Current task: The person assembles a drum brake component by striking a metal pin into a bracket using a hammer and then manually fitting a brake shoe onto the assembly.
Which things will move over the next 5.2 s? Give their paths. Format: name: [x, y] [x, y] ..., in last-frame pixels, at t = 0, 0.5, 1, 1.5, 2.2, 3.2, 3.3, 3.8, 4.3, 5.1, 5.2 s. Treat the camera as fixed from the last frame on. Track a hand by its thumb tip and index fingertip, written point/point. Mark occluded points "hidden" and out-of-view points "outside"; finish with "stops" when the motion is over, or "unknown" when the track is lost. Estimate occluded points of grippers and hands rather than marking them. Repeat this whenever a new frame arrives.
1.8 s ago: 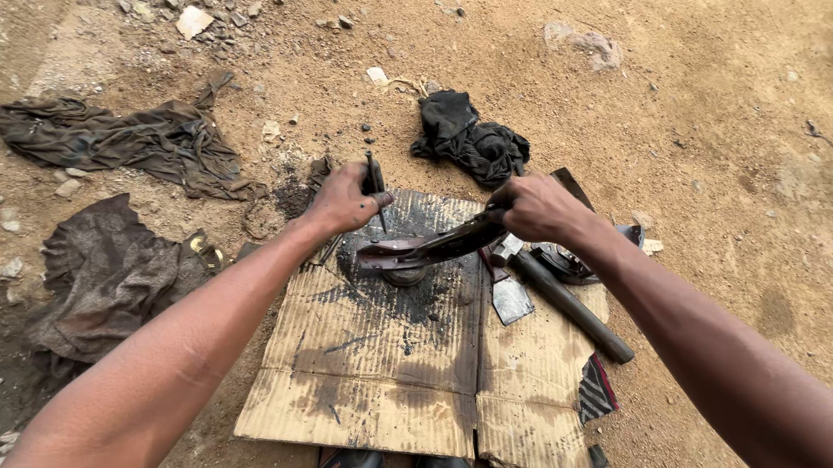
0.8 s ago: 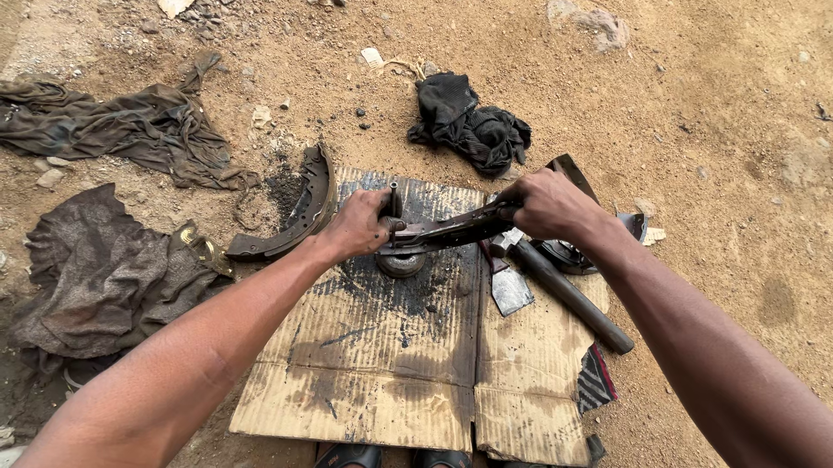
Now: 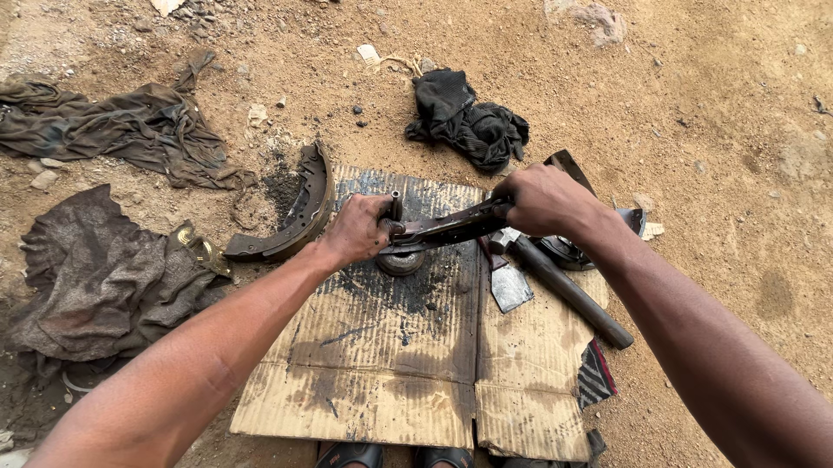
curved brake shoe with silver lever: [450, 227] [449, 227] [451, 225] [453, 224] [454, 224] [419, 231] [427, 226] [444, 212] stops
thin metal punch pin: [394, 208] [391, 209] [397, 216] [400, 213] [403, 214] [402, 223] [401, 212] [407, 208] [400, 212] stops
hammer with dark handle: [553, 279] [553, 279] [553, 279] [520, 247] [564, 185] [453, 210] [470, 199] [523, 200] [520, 180] [513, 176] [513, 175]
left hand: [383, 215]/[387, 225] [381, 220]/[389, 225] [382, 220]/[392, 228] [387, 224]/[390, 232] [384, 225]/[395, 230] [408, 236]/[418, 228] [388, 221]/[401, 227] [384, 228]/[405, 207] [391, 218]/[398, 224] [389, 228]/[400, 230] [387, 230]/[398, 232]
right hand: [504, 209]/[496, 208] [500, 207]/[496, 205] [494, 199]/[494, 169] [535, 253]/[539, 250] [535, 144]/[541, 165] [426, 212]/[450, 213] [441, 195]/[460, 196] [474, 179]/[508, 173] [478, 170]/[492, 159] [478, 170]/[499, 161] [478, 170]/[499, 161]

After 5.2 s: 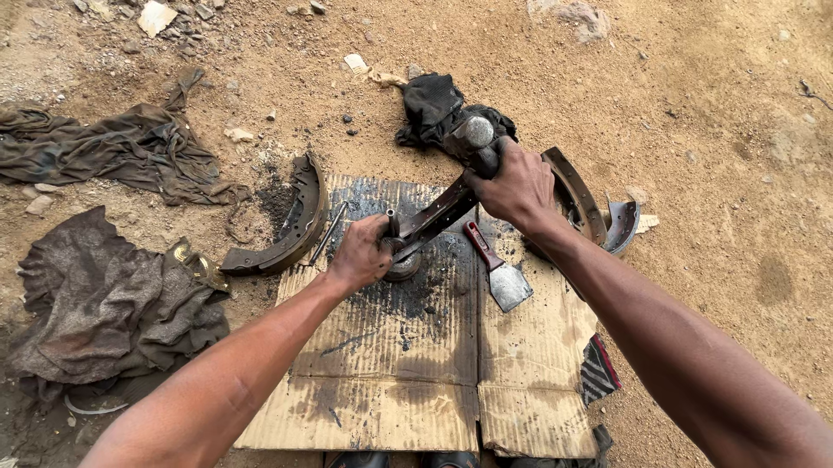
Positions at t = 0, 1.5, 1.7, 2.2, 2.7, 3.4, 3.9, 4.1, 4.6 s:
curved brake shoe with silver lever: [436, 214] [416, 228] [438, 210] [440, 212] [431, 217] [437, 213] [440, 217] stops
thin metal punch pin: [392, 225] [390, 228] [389, 226] [379, 213] [373, 204] [372, 212] [378, 212] [384, 216] [397, 216]
hammer with dark handle: [502, 179] [425, 182] [517, 176] [524, 189] [523, 191] [518, 175] [514, 168] [507, 165] [481, 147]
left hand: [381, 238]/[393, 239] [382, 238]/[398, 230] [384, 239]/[396, 232] [380, 227]/[389, 221] [374, 225]/[378, 223] [378, 226]/[379, 225] [381, 224]/[385, 225] [379, 228]/[390, 226] [385, 229]/[395, 221]
right hand: [468, 175]/[489, 165] [405, 187]/[421, 165] [468, 138]/[489, 124] [462, 172]/[497, 150] [466, 170]/[496, 153] [473, 173]/[497, 144] [476, 175]/[494, 151] [473, 175]/[491, 151] [452, 152]/[477, 148]

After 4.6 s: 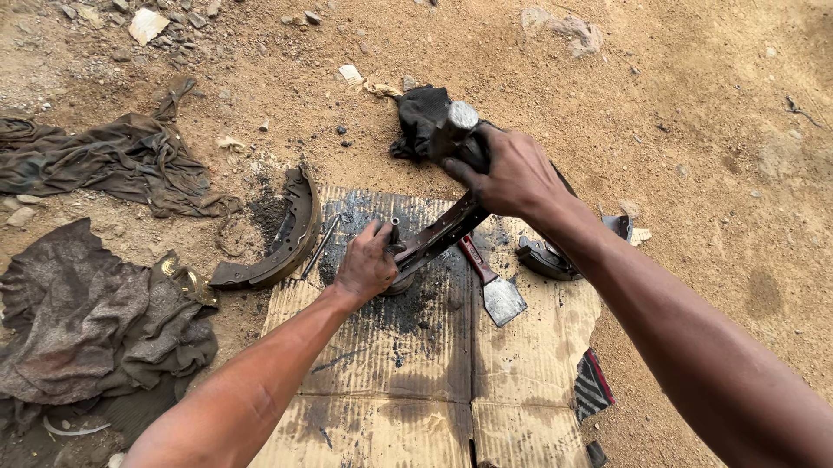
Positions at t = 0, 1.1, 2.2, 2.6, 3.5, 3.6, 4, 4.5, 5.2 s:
curved brake shoe with silver lever: [440, 234] [423, 244] [426, 237] [414, 239] [418, 238] [419, 238] [414, 241] [425, 234] [426, 233]
thin metal punch pin: [394, 231] [390, 234] [371, 226] [332, 199] [360, 215] [365, 220] [352, 214] [381, 240] [389, 252]
hammer with dark handle: [479, 166] [430, 179] [510, 227] stops
left hand: [382, 245]/[392, 236] [380, 239]/[389, 242] [377, 242]/[377, 242] [349, 213]/[339, 215] [352, 243]/[368, 221] [353, 244]/[372, 230] [350, 235]/[362, 221] [366, 258]/[381, 256] [368, 260]/[389, 257]
right hand: [450, 172]/[475, 167] [416, 196]/[433, 178] [460, 194]/[482, 178] [467, 190]/[496, 183] [468, 193]/[499, 180] [467, 193]/[497, 178] stops

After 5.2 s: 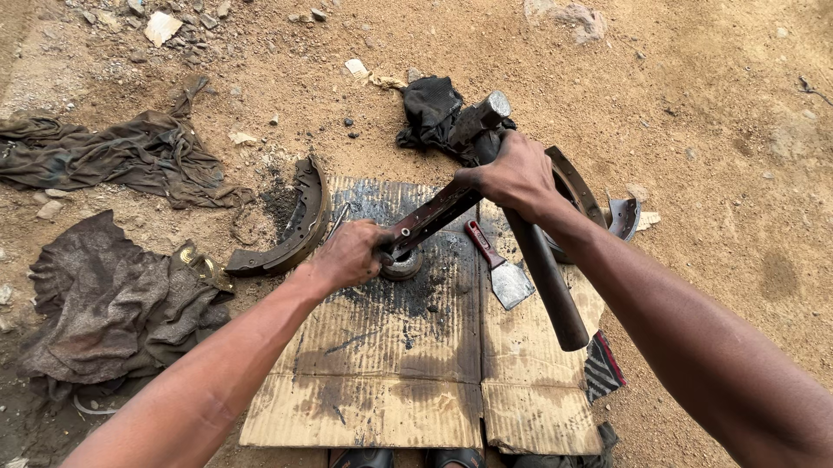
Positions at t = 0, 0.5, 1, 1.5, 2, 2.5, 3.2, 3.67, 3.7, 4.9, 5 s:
curved brake shoe with silver lever: [431, 216] [422, 223] [440, 221] [404, 232] [400, 217] [368, 217] [380, 199] [391, 204] stops
thin metal punch pin: [396, 237] [326, 222] [326, 218] [326, 214] [326, 214] [326, 214] hidden hidden hidden hidden hidden
hammer with dark handle: [517, 212] [526, 217] [535, 214] [536, 240] [468, 238] [542, 255] [541, 271] [552, 279] stops
small dark rag with red stripe: hidden hidden hidden hidden hidden hidden hidden [559, 234] [558, 235] [574, 237] [549, 202]
left hand: [375, 245]/[395, 243] [357, 212]/[324, 213] [386, 235]/[370, 243] [359, 260]/[355, 256] [360, 251]/[355, 247] [330, 248]/[334, 235] [345, 224]/[346, 214] [364, 235]/[355, 234] [366, 236]/[355, 237] [376, 237]/[360, 243] [387, 232]/[366, 241]
right hand: [465, 177]/[497, 166] [467, 173]/[500, 170] [474, 164]/[500, 178] [486, 183]/[499, 199] [442, 240]/[459, 236] [522, 245]/[536, 245] [518, 217]/[504, 219] [546, 228]/[545, 220] [545, 229]/[543, 220] [563, 243]/[558, 243] [531, 205]/[539, 210]

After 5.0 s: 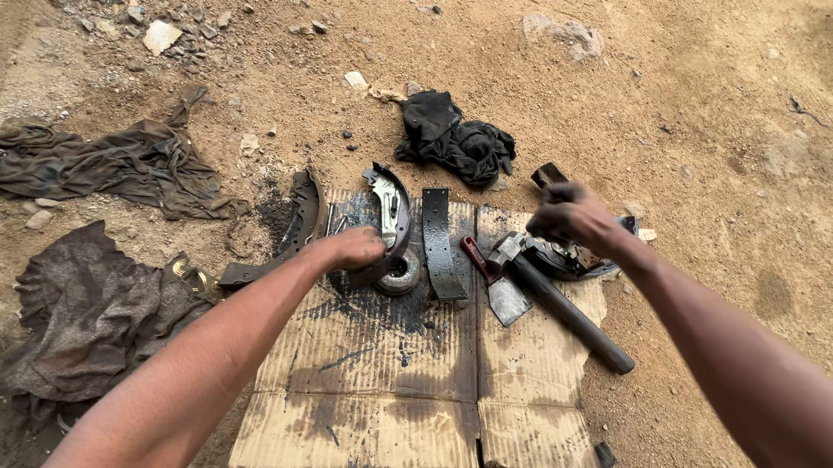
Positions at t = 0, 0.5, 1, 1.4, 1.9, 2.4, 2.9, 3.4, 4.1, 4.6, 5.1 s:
curved brake shoe with silver lever: [392, 224] [391, 219] [387, 208] [384, 201] [379, 227] [349, 239] [337, 233] [341, 238] [339, 240] [343, 223] [354, 224]
small dark rag with red stripe: [549, 221] [430, 220] [395, 259] [391, 225] [395, 176] [383, 207] [356, 204] [367, 213] [385, 227] [387, 212] [366, 194]
left hand: [387, 249]/[365, 258] [374, 204]/[369, 232] [378, 226]/[399, 236] [379, 225]/[393, 237] [365, 208]/[393, 221] [354, 176]/[369, 217] [342, 152]/[355, 183] [340, 155]/[339, 191] [322, 170]/[307, 179] [301, 160]/[297, 177] [329, 129]/[363, 175]
right hand: [532, 224]/[539, 229] [440, 192]/[432, 195] [402, 191]/[411, 196] [400, 204]/[403, 205] [396, 143]/[406, 146] [366, 196]/[384, 204] [354, 180]/[360, 200] [376, 192]/[371, 197] [376, 185]/[368, 174] [377, 165]/[362, 155] [360, 153]/[370, 116]

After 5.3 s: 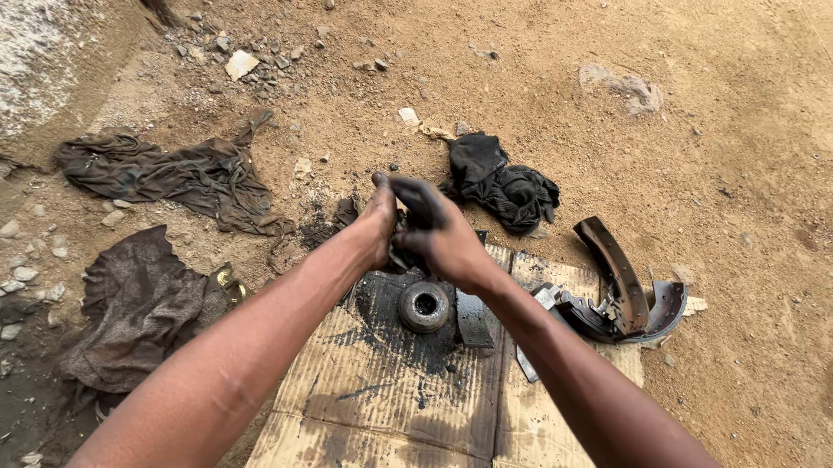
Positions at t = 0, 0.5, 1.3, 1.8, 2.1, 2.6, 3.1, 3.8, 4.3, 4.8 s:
curved brake shoe with silver lever: [398, 254] [403, 245] [442, 230] [431, 217] [411, 236] [414, 238] [445, 169] [450, 196] [455, 214] [454, 215]
small dark rag with red stripe: [413, 234] [415, 234] [458, 214] [448, 218] [442, 231] [448, 237] [457, 215] [459, 219] [470, 223] [469, 228]
left hand: [377, 172]/[414, 216] [397, 161]/[407, 200] [459, 205]/[461, 200] [432, 178]/[416, 203] [423, 208]/[428, 182] [424, 206]/[428, 202] [431, 165]/[438, 182] [446, 178]/[444, 168] [465, 175]/[438, 161] [454, 187]/[457, 180]
right hand: [410, 230]/[403, 166] [397, 253]/[401, 228] [470, 193]/[486, 194] [438, 233]/[448, 175] [433, 239]/[429, 212] [438, 240]/[435, 226] [443, 236]/[444, 222] [433, 235]/[441, 224] [450, 242]/[453, 230] [450, 239]/[453, 223]

